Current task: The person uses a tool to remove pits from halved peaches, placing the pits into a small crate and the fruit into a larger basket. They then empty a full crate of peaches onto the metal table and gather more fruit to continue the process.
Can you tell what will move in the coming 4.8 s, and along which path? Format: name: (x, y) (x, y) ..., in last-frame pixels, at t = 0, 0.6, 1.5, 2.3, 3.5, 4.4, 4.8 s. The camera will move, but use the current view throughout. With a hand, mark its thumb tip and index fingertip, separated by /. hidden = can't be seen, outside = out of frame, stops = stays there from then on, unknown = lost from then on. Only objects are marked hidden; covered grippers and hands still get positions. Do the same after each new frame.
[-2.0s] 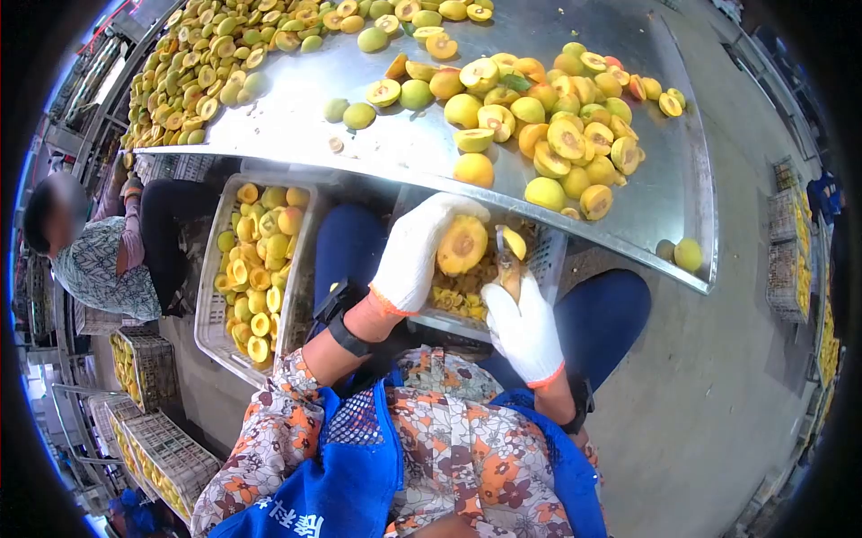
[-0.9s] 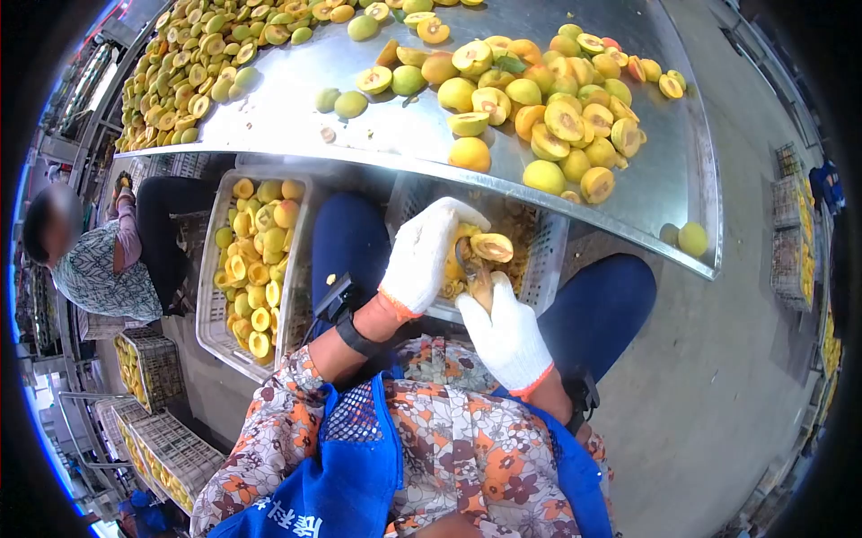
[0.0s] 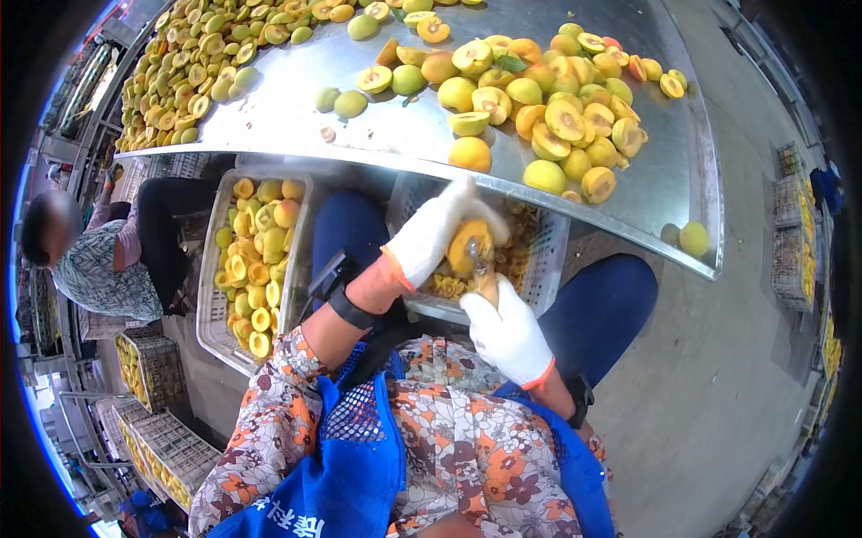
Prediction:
wooden-handled pitting knife: (485, 280) (483, 285) (495, 279) (479, 290) (495, 266) (520, 268) (499, 277)
yellow peach half: (470, 249) (488, 252) hidden hidden hidden hidden hidden
orange peach half: (470, 155) (470, 155) (470, 155) (434, 126) (478, 229) (514, 220) (496, 233)
left hand: (483, 206)/(500, 241) (486, 219)/(502, 244) (279, 204)/(276, 198) (447, 137)/(422, 113) (455, 197)/(482, 207) (506, 219)/(520, 186) (492, 217)/(511, 216)
right hand: (465, 305)/(470, 294) (473, 309)/(466, 323) (482, 308)/(479, 318) (467, 318)/(468, 319) (478, 287)/(501, 268) (493, 288)/(513, 270) (482, 298)/(480, 295)

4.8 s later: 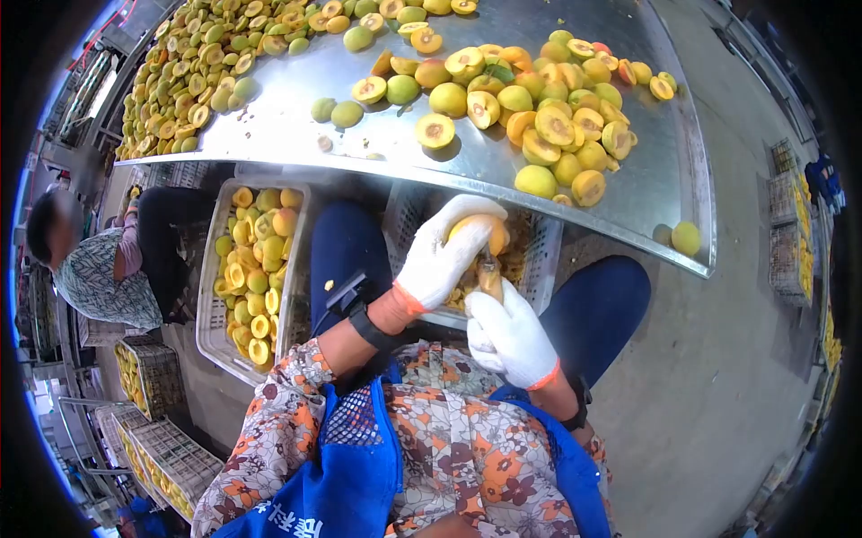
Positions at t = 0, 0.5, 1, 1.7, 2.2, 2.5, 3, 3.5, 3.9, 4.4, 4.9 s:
wooden-handled pitting knife: (490, 278) (474, 286) (459, 291) (421, 305) (476, 299) (494, 291) (488, 264) (486, 275) (484, 294) (484, 294) (474, 306)
orange peach half: (485, 234) (479, 248) (469, 257) (324, 239) hidden hidden hidden hidden hidden hidden hidden
yellow-green peach half: (434, 130) (434, 130) (434, 130) (434, 130) (434, 130) (455, 136) (448, 219) (478, 235) (485, 253) (483, 256) (479, 265)
left hand: (482, 220)/(501, 219) (472, 221)/(482, 235) (459, 232)/(483, 243) (288, 213)/(330, 212) (398, 143)/(382, 115) (457, 147)/(451, 117) (444, 203)/(465, 200) (465, 211)/(481, 222) (492, 225)/(487, 252) (482, 232)/(494, 245) (483, 238)/(494, 257)
right hand: (474, 299)/(472, 296) (460, 307)/(461, 313) (460, 311)/(454, 331) (423, 343)/(425, 356) (467, 323)/(471, 329) (479, 316)/(482, 317) (469, 290)/(473, 285) (470, 295)/(490, 273) (468, 317)/(465, 309) (469, 317)/(468, 318) (468, 327)/(463, 345)

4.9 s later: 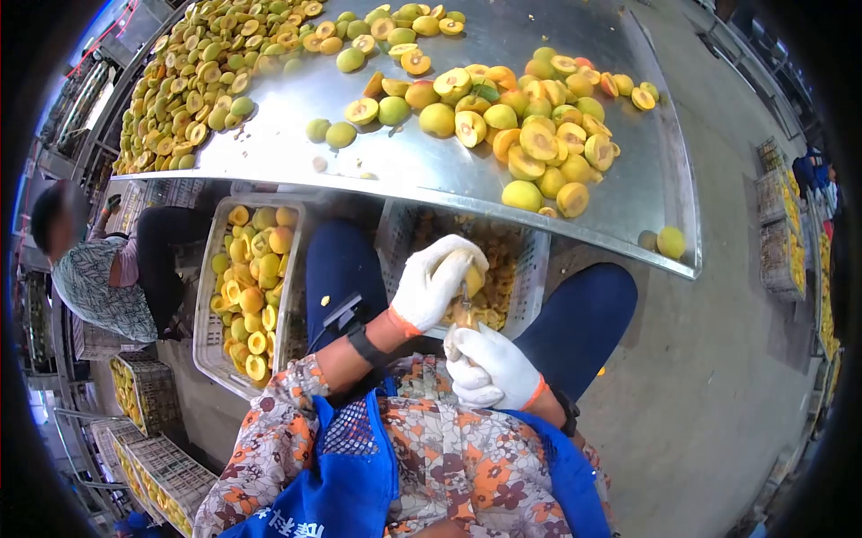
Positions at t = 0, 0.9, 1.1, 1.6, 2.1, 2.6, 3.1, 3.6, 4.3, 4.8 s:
wooden-handled pitting knife: (465, 315) (465, 300) (477, 303) (480, 266) (484, 280) (488, 285) (480, 308) (478, 302) (458, 296) (449, 296)
large yellow peach half: (436, 120) (436, 120) (446, 117) (443, 210) (464, 249) (478, 245) (478, 264) (475, 262) (461, 270) (440, 237)
left hand: (471, 250)/(482, 268) (400, 144)/(395, 123) (457, 130)/(449, 105) (408, 183)/(451, 182) (447, 228)/(476, 214) (479, 240)/(492, 229) (486, 252)/(491, 248) (476, 246)/(487, 246) (460, 244)/(484, 244) (399, 202)/(444, 213)
right hand: (460, 335)/(455, 351) (457, 321)/(462, 326) (466, 323)/(470, 330) (464, 290)/(480, 278) (465, 302)/(488, 283) (472, 312)/(471, 301) (472, 332)/(471, 337) (469, 325)/(466, 343) (455, 318)/(450, 337) (445, 319)/(439, 336)

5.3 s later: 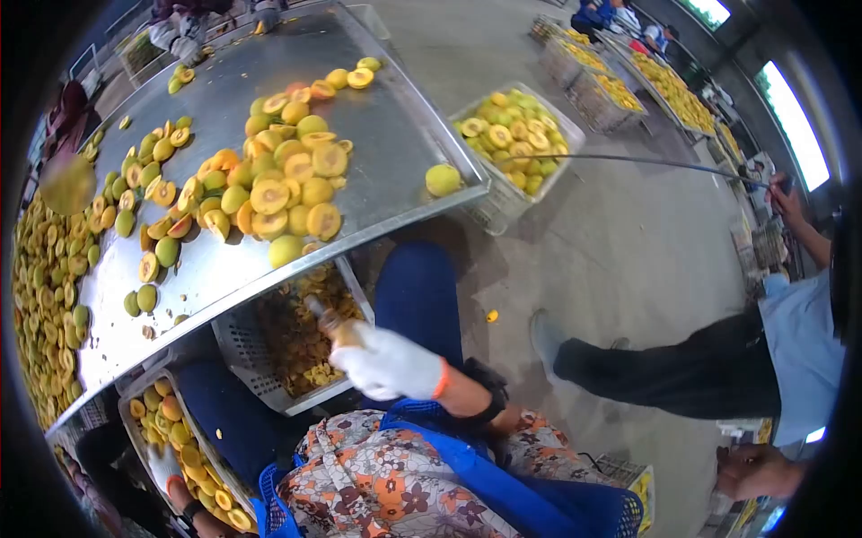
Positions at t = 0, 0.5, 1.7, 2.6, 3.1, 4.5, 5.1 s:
wooden-handled pitting knife: (337, 328) (394, 178) (429, 174) stops
large white plastic crate: (512, 151) (512, 151) (512, 151) (497, 142) (489, 133) outside outside
left hand: (160, 440)/(151, 441) (230, 283)/(222, 242) (377, 177)/(375, 158) (429, 151)/(423, 141) (429, 149)/(423, 139) (300, 75)/(294, 63) (317, 25)/(295, 15)
right hand: (338, 351)/(338, 348) (398, 187)/(413, 167) (510, 148)/(513, 147) (492, 171)/(499, 172) (507, 171)/(510, 168) (345, 39)/(352, 39) outside

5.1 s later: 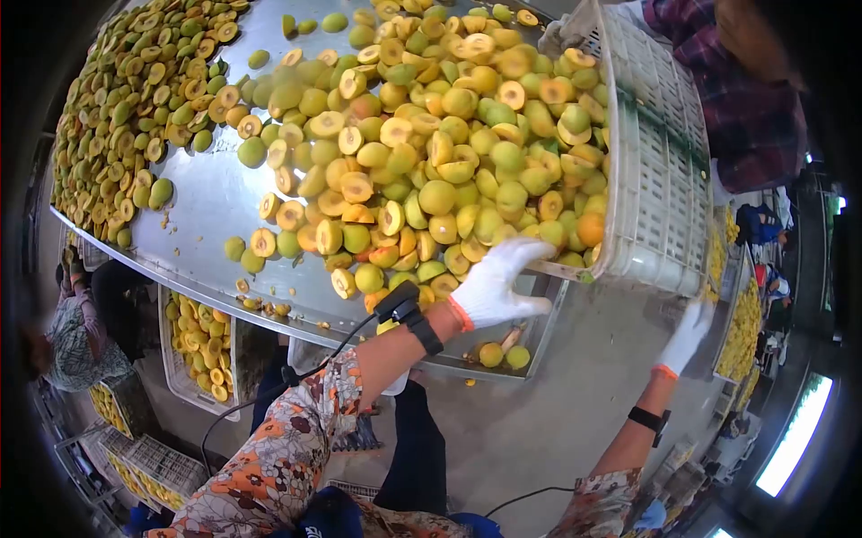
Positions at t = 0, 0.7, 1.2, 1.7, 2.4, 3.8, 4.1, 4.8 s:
large white plastic crate: (633, 155) (431, 93) (288, 73) (408, 30) (689, 336) (583, 288) (559, 319) (497, 391)
left hand: (542, 304)/(547, 246) (330, 166)/(342, 162) (243, 184)/(261, 165) (287, 147)/(320, 124) (608, 404)/(619, 377) (450, 352)/(462, 340) (446, 351)/(451, 337) (372, 407)/(376, 396)
right hand: (699, 303)/(708, 298) (508, 150)/(583, 111) (289, 151)/(314, 82) (482, 101)/(605, 14) (609, 446)/(605, 433) (534, 347)/(535, 343) (508, 367)/(514, 363) (518, 414)/(529, 405)

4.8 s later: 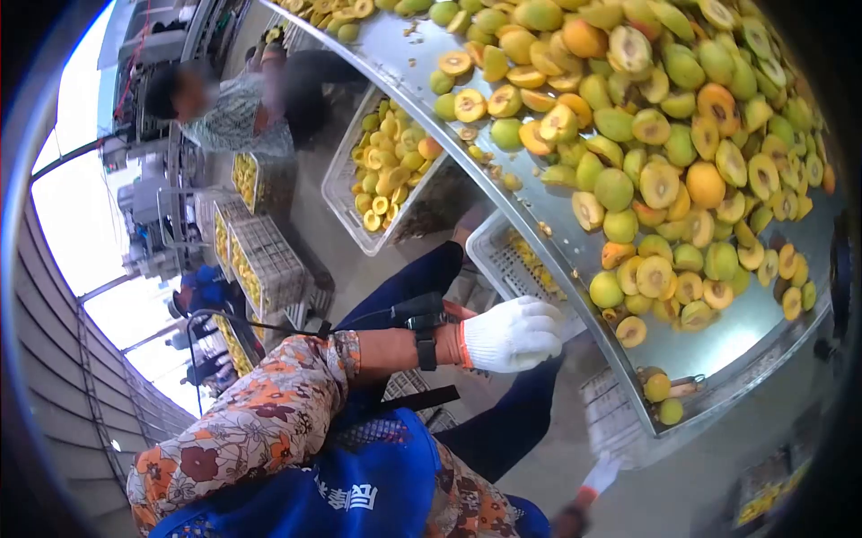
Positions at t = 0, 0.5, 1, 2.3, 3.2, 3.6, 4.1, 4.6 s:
large white plastic crate: (617, 417) (596, 415) (627, 424) hidden (299, 11) (250, 125) (224, 264) (284, 237)
small white crate of pits: (523, 266) (523, 266) (523, 266) (523, 266) (523, 266) (492, 259) (492, 254) (516, 262)
left hand: (540, 358)/(557, 351) (534, 302)/(551, 299) (589, 285)/(609, 264) unknown
right hand: (609, 452)/(622, 451) (603, 455)/(599, 456) (580, 442)/(575, 437) unknown

